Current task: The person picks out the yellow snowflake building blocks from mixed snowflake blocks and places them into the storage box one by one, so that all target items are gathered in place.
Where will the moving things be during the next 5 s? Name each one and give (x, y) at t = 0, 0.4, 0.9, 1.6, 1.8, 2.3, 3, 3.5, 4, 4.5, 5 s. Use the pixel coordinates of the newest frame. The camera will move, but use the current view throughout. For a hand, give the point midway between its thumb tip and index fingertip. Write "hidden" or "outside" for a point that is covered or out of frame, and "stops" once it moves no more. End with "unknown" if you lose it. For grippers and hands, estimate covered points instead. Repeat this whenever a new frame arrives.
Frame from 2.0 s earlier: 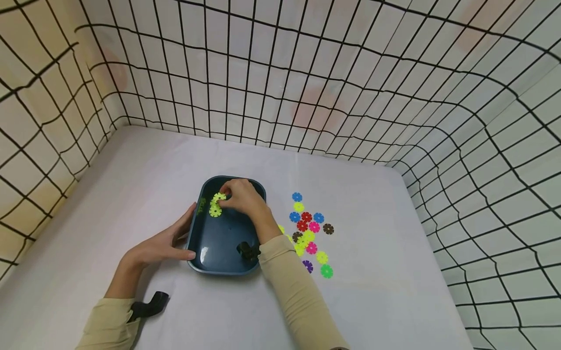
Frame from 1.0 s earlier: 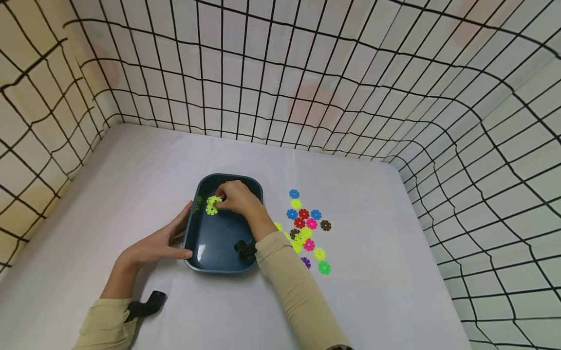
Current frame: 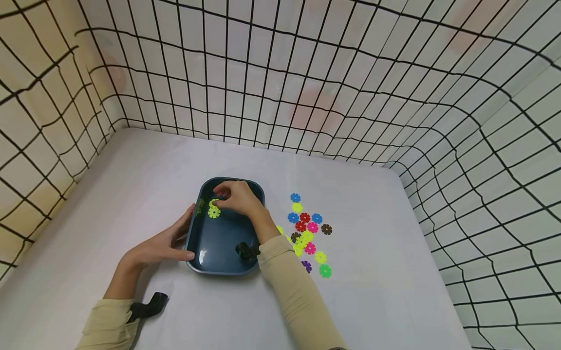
right hand: (218, 198) (218, 197) (223, 192) (246, 199) (258, 203) (278, 224) (301, 235) (305, 241) (306, 244) stops

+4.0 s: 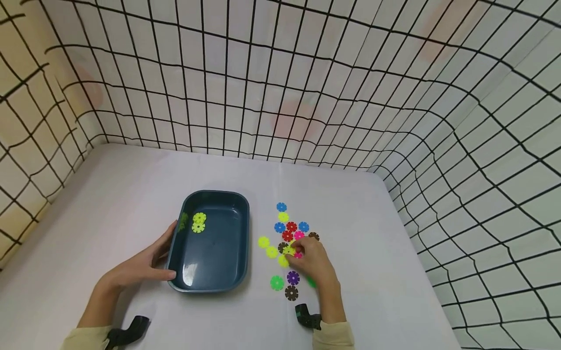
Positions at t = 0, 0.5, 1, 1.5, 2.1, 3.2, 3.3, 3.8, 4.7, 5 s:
yellow snowflake block: (289, 251) (290, 253) (290, 253) (290, 252) (288, 250) (261, 235) (256, 233) (237, 220) (207, 215) (202, 216)
right hand: (292, 252) (293, 255) (293, 255) (293, 255) (292, 252) (264, 236) (261, 234) (242, 223) (210, 217) (205, 218)

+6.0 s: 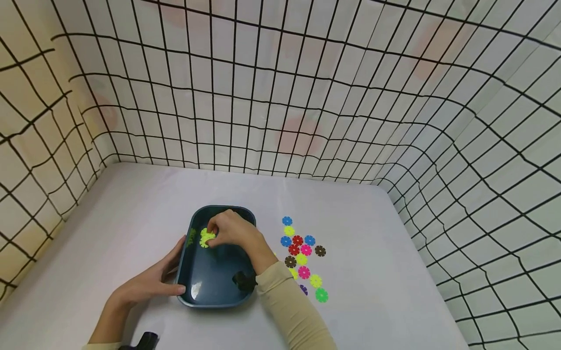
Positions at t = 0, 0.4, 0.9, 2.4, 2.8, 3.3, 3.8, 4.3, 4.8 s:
right hand: (212, 238) (215, 240) (215, 241) (211, 234) (222, 228) (263, 225) (286, 226) (290, 229) (293, 229)

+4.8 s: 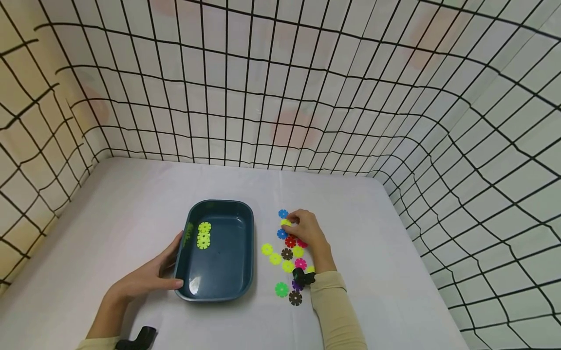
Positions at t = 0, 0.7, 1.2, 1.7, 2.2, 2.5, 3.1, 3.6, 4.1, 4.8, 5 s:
yellow snowflake block: (287, 223) (289, 223) (290, 225) (293, 227) (292, 225) (290, 225) (283, 225) (273, 222) (257, 221) (233, 218) (225, 218)
right hand: (289, 223) (291, 224) (293, 227) (296, 228) (295, 227) (293, 226) (286, 226) (276, 223) (261, 222) (236, 221) (228, 219)

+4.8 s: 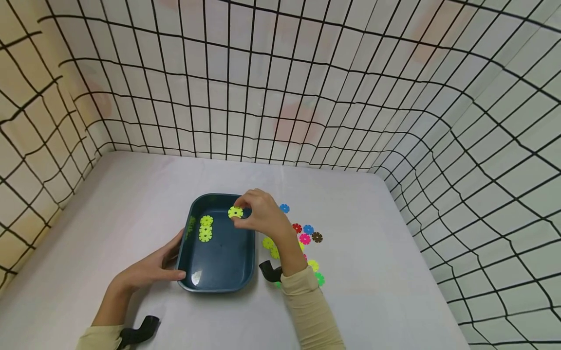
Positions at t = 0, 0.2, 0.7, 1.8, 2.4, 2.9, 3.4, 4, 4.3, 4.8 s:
yellow snowflake block: (235, 212) (227, 211) (213, 213) (204, 225) (205, 230) (206, 229) (211, 241) stops
right hand: (238, 214) (230, 213) (216, 215) (207, 226) (207, 232) (209, 230) (209, 229) (206, 222) (216, 219) (259, 215)

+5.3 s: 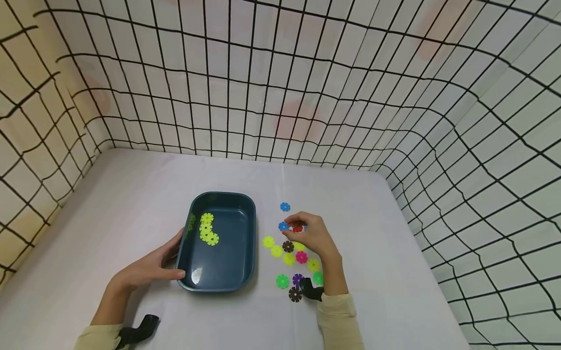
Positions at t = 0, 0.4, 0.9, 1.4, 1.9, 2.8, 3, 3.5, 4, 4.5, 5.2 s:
right hand: (289, 227) (292, 231) (271, 241) (269, 242) (271, 243) (272, 244) (271, 245) (272, 244) (272, 243) (273, 240) (270, 234)

